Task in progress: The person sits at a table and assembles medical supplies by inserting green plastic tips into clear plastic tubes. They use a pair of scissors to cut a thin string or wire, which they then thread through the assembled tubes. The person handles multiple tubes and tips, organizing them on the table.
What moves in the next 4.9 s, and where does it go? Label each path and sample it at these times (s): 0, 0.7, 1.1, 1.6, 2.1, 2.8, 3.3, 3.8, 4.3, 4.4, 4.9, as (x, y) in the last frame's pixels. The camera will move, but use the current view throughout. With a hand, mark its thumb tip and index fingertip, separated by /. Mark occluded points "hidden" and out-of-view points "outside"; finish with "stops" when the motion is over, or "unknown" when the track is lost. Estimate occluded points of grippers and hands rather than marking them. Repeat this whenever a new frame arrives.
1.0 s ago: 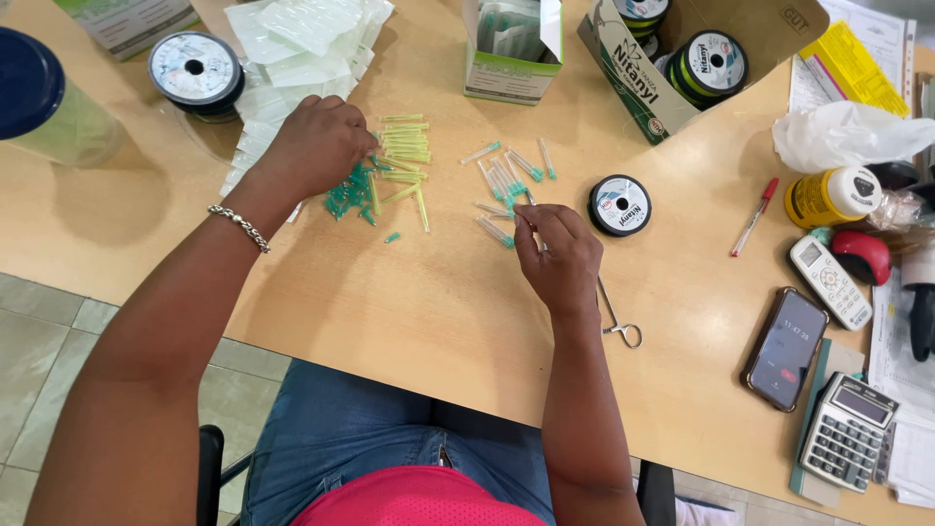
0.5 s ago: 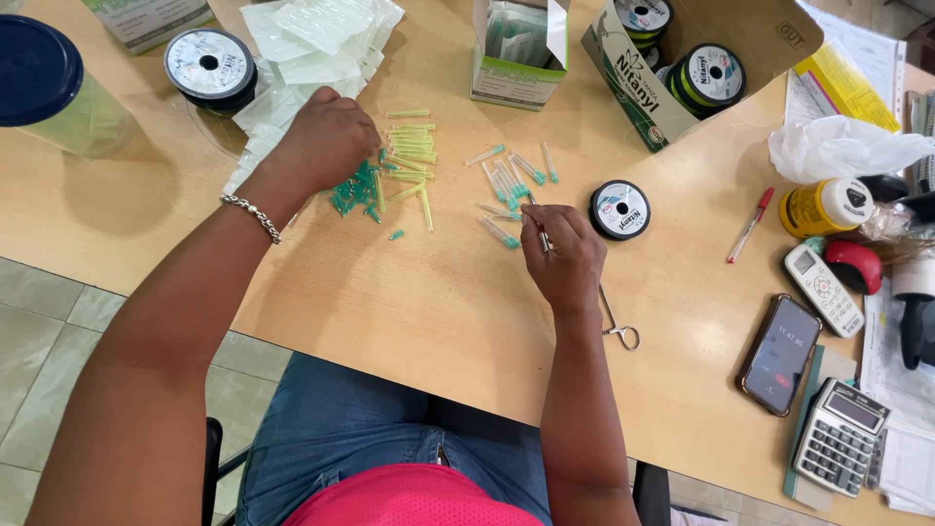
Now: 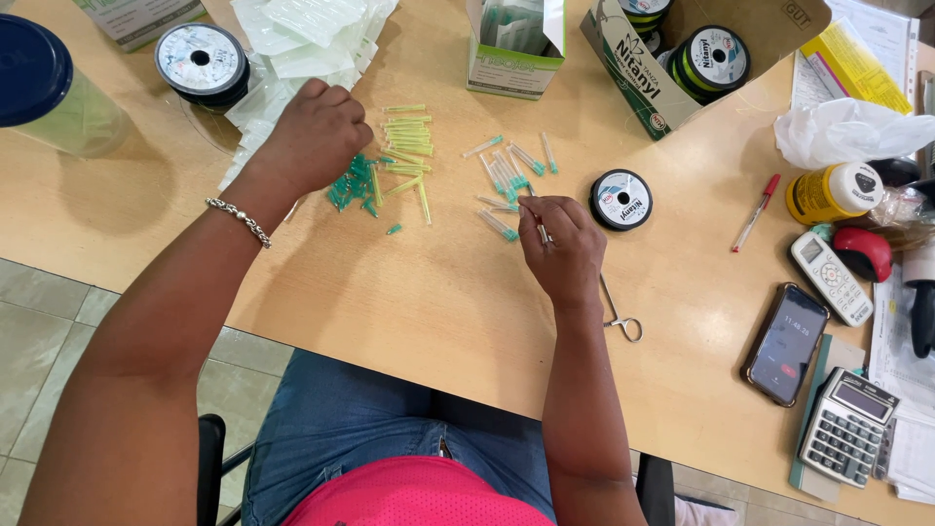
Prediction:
yellow plastic tube: (425, 203) (425, 203) (425, 203) (425, 203) (425, 203) (427, 189) (428, 176) (417, 171) stops
yellow plastic tube: (405, 186) (405, 186) (405, 186) (405, 186) (426, 194) (426, 196) (426, 197) (424, 179) (414, 177) stops
left hand: (334, 139)/(348, 146) (334, 138)/(344, 148) (325, 146)/(339, 159) (365, 174)/(364, 183) (416, 207)/(410, 196) (418, 202)/(414, 194) (411, 192)/(405, 192) (411, 183)/(405, 181) (434, 502)/(436, 483) (453, 461)/(452, 442) (523, 249)/(525, 235)
right hand: (528, 204)/(521, 201) (527, 204)/(520, 202) (526, 205)/(520, 201) (523, 205)/(518, 203) (524, 207)/(516, 204) (523, 204)/(516, 203) (524, 204)/(517, 202) (524, 202)/(517, 201) (528, 208)/(521, 206) (526, 208)/(520, 208) (574, 195)/(570, 191)

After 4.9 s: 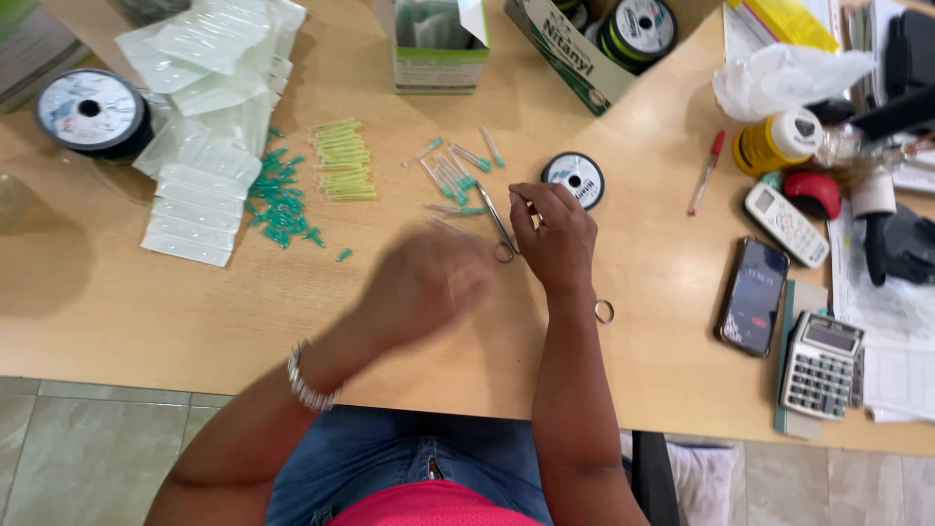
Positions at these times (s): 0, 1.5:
left hand: (474, 262)/(473, 247) (424, 212)/(433, 212)
right hand: (518, 196)/(512, 193) (517, 218)/(517, 219)

